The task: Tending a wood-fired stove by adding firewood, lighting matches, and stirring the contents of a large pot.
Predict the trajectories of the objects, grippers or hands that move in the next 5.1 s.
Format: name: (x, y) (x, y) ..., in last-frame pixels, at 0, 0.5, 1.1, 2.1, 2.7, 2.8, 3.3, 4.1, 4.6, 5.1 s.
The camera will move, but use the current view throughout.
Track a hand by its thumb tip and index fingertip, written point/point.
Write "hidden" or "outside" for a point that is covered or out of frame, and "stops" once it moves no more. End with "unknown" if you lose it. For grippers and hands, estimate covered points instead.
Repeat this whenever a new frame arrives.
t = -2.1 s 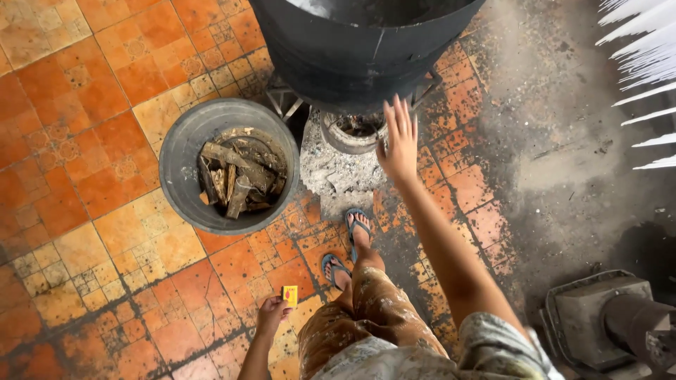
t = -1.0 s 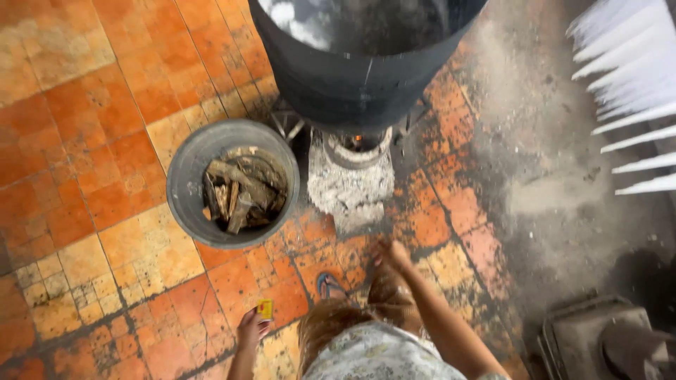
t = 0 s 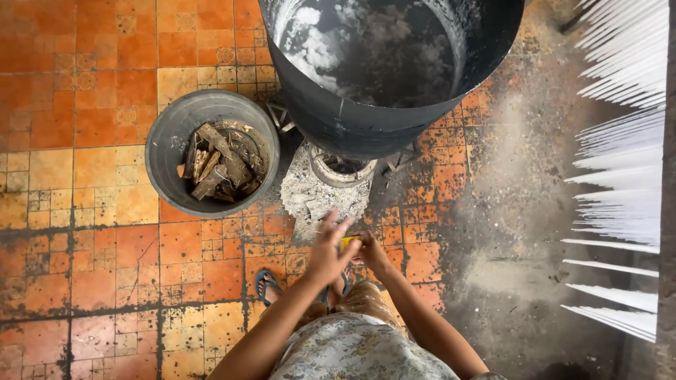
yellow matchbox: (350, 243) (350, 237) (284, 258) (273, 281) (274, 253) (270, 247) (227, 207) (234, 212) (245, 247) (310, 302)
thin stick of firewood: (223, 197) (223, 197) (223, 197) (223, 197) (223, 197) (223, 197) (223, 197) (203, 188) (215, 202) (261, 221)
left hand: (356, 241)/(355, 221) (331, 232)/(334, 235) (282, 263)/(283, 263) (272, 287)/(267, 284) (240, 251)/(243, 243) (215, 237)/(219, 232) (194, 207)/(199, 201) (186, 185)/(189, 189) (197, 208)/(200, 212) (250, 239)/(253, 232)
right hand: (351, 242)/(354, 235) (355, 230)/(354, 228) (405, 271)/(414, 277) (359, 279)/(366, 272) (274, 250)/(280, 254) (276, 258)/(269, 243) (227, 206)/(233, 211) (233, 211)/(240, 215) (244, 245)/(251, 254) (312, 304)/(317, 304)

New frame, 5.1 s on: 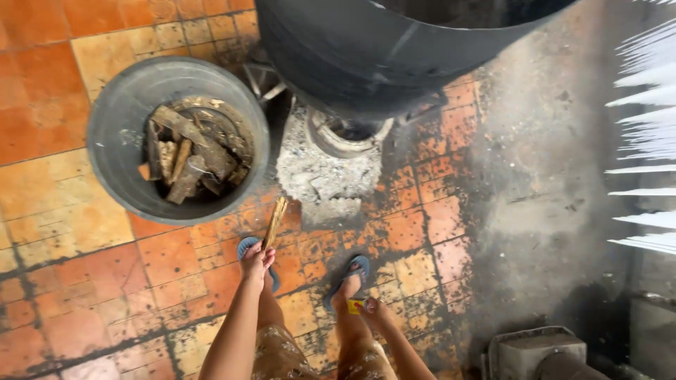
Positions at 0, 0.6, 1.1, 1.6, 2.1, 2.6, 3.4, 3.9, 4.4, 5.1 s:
yellow matchbox: (356, 306) (398, 277) (375, 249) (363, 255) (371, 256) (370, 260) (371, 263) (371, 264) (374, 262) (403, 268)
thin stick of firewood: (274, 224) (345, 149) (343, 138) (343, 131) (350, 132) (356, 134) (341, 133) (349, 135) (351, 136) (357, 133)
left hand: (267, 250)/(267, 240) (346, 172)/(337, 167) (341, 153)/(338, 150) (346, 139)/(344, 136) (353, 142)/(354, 145) (354, 142)/(355, 146) (339, 145)/(339, 146) (348, 146)/(346, 146) (353, 142)/(354, 146) (314, 266)/(317, 273)
right hand: (359, 308)/(363, 305) (400, 277)/(402, 285) (378, 251)/(382, 259) (366, 257)/(376, 265) (373, 258)/(378, 265) (373, 262)/(377, 269) (374, 264)/(375, 270) (374, 265)/(375, 272) (376, 264)/(377, 270) (407, 269)/(406, 273)

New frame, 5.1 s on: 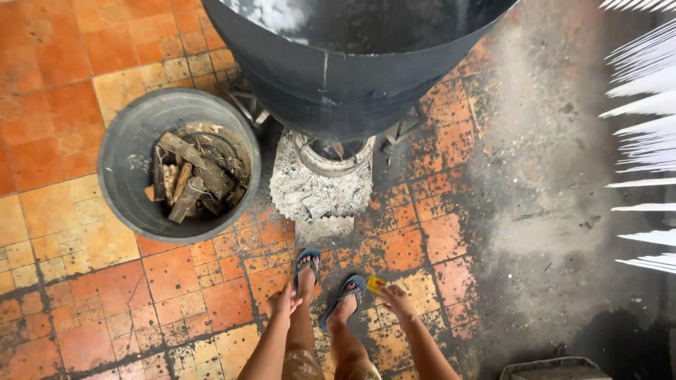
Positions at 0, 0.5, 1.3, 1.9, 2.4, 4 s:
yellow matchbox: (376, 286) (360, 334) outside outside outside outside
left hand: (290, 283)/(294, 291) (322, 345)/(373, 346) (250, 309)/(273, 304) outside outside outside
right hand: (379, 288)/(380, 292) (365, 343)/(354, 335) outside outside outside (560, 311)/(568, 301)

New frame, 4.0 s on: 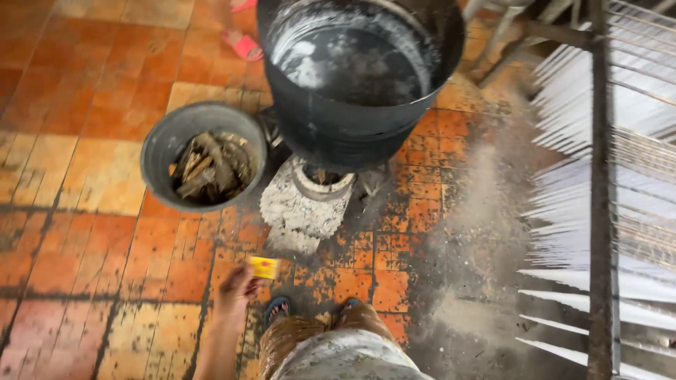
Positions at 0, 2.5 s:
yellow matchbox: (263, 268) outside
left hand: (252, 270)/(255, 268) outside
right hand: (454, 361)/(465, 359) (134, 77)/(137, 77)

